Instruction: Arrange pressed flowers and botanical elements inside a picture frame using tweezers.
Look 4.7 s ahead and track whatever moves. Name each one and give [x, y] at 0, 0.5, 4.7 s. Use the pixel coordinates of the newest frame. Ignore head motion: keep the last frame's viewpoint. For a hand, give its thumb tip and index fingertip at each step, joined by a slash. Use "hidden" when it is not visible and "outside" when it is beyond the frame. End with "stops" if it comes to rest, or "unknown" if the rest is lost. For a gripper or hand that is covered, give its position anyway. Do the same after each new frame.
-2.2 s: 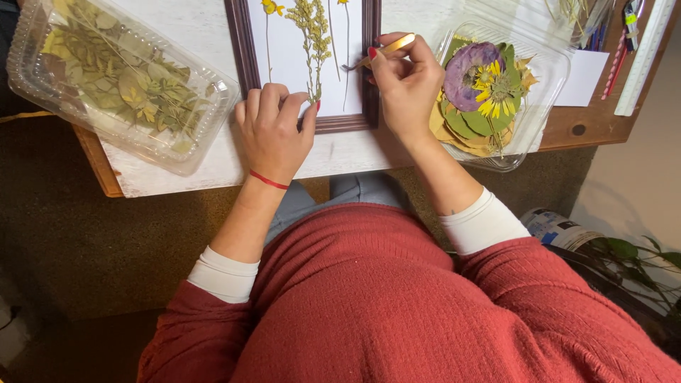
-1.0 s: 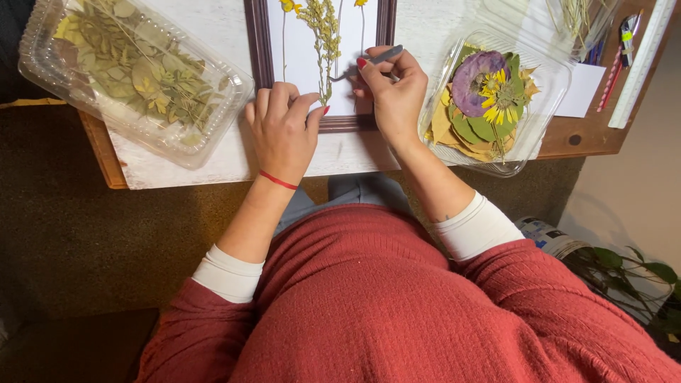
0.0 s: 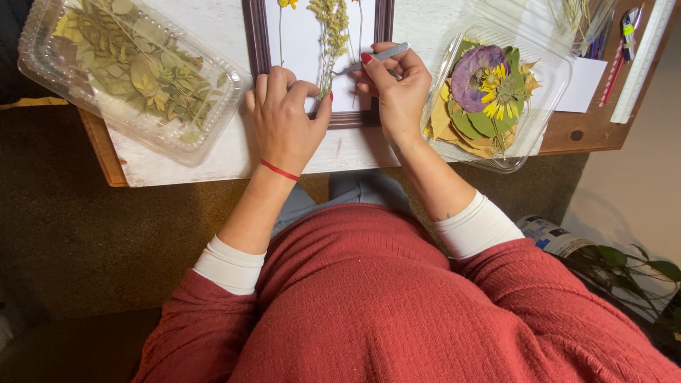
metal tweezers: [372, 60] [401, 36] hidden
left hand: [327, 98]/[314, 96] [329, 98]/[316, 99] [324, 123]/[319, 89]
right hand: [371, 59]/[375, 46] [398, 35]/[405, 24] outside

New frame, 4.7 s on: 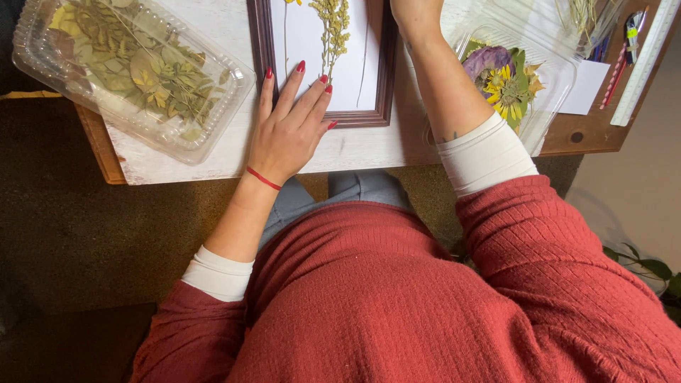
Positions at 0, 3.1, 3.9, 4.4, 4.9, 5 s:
metal tweezers: hidden hidden [648, 114] [614, 120] [583, 126] [577, 127]
pressed goldenrod sprig: [333, 30] [329, 51] stops
left hand: [333, 124]/[327, 90] [313, 127]/[305, 94] [327, 128]/[318, 97] unknown
right hand: outside [680, 69]/[672, 64] [640, 112]/[654, 108] [562, 120]/[575, 116] [566, 119]/[573, 117] [572, 118]/[582, 116]

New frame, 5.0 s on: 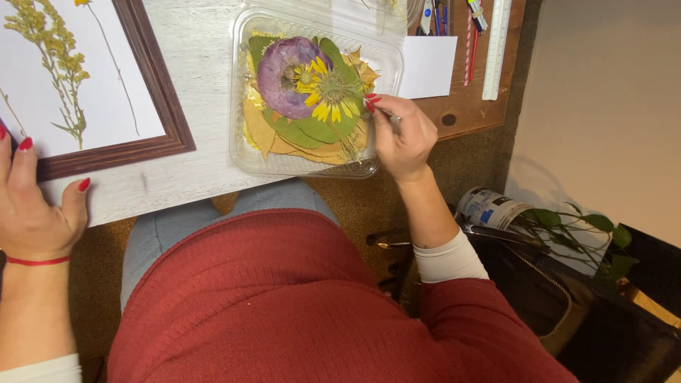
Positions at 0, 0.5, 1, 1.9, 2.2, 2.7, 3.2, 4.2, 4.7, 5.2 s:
metal tweezers: [383, 114] hidden hidden [425, 57] [416, 62] [391, 69] [389, 94] [384, 140] [382, 142] [387, 129]
small yellow pressed daisy: [309, 77] [309, 77] [309, 77] [359, 21] [344, 25] [304, 56] [304, 56] [304, 56] [304, 49] [295, 53]
left hand: [90, 176]/[29, 150] [265, 132]/[260, 108] [298, 117]/[296, 86] [271, 110]/[270, 89] [261, 112]/[261, 91] [246, 141]/[245, 127] [246, 142]/[247, 129] [251, 147]/[249, 135] [268, 83]/[293, 79] [293, 98]/[287, 86]
right hand: [378, 103]/[381, 100] [365, 114]/[364, 112] [366, 114]/[363, 112] [416, 57]/[424, 48] [406, 63]/[416, 54] [385, 72]/[391, 61] [374, 113]/[378, 107] [365, 145]/[372, 144] [363, 145]/[368, 143] [369, 133]/[372, 126]

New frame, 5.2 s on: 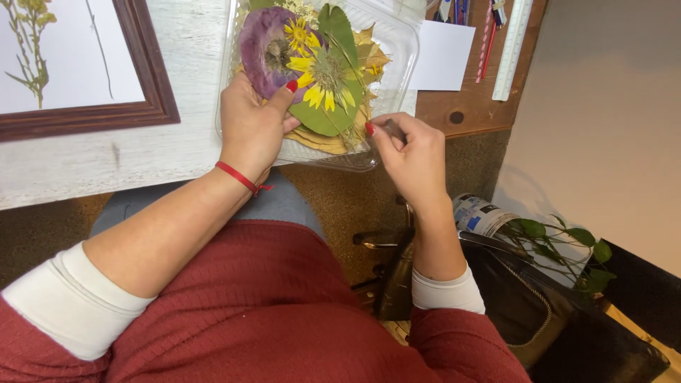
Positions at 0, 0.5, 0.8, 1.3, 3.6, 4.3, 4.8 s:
metal tweezers: [390, 129] [385, 135] [401, 117] [378, 117] [371, 132] [378, 127] [347, 136]
bunch of purple flower, yellow daisy and green leaf: [298, 68] [293, 78] [268, 91] [241, 87] outside stops
small yellow pressed daisy: [300, 35] [301, 41] [277, 55] [251, 46] hidden hidden hidden
white lacy flower sprig: [301, 13] [301, 13] [301, 13] [301, 13] [301, 13] [301, 26] [275, 15]
white lacy flower sprig: hidden hidden [315, 34] [315, 34] [315, 34] [340, 26] [340, 30]
left hand: [293, 85]/[287, 72] [284, 97]/[279, 74] [258, 111]/[254, 86] [230, 104]/[230, 82] outside [303, 119]/[311, 115] [304, 116]/[311, 110]
right hand: [371, 132]/[375, 124] [370, 142]/[370, 134] [381, 124]/[382, 118] [366, 132]/[375, 117] [358, 139]/[365, 138] [358, 137]/[357, 138] [326, 143]/[332, 143]

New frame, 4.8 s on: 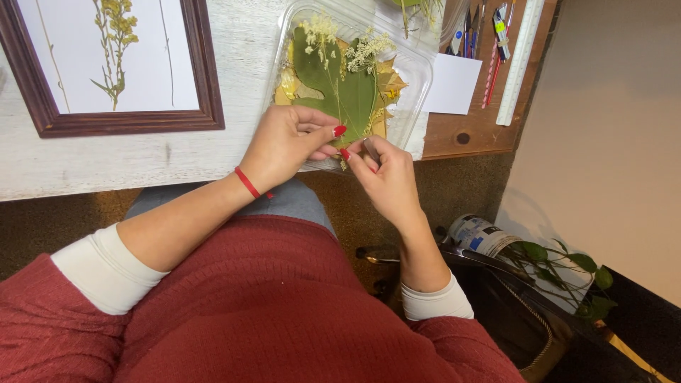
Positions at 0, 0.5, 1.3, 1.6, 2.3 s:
metal tweezers: [369, 149] [365, 156] [375, 142] [364, 153] [338, 146]
white lacy flower sprig: [323, 48] [333, 53] [340, 70] [344, 65] [283, 33]
left hand: [332, 129]/[337, 124] [332, 129]/[337, 128] [332, 130]/[336, 131] [332, 135]/[337, 132] [300, 129]/[307, 119]
right hand: [350, 155]/[355, 155] [348, 162]/[351, 157] [358, 140]/[366, 153] [341, 162]/[347, 163] [311, 142]/[322, 140]

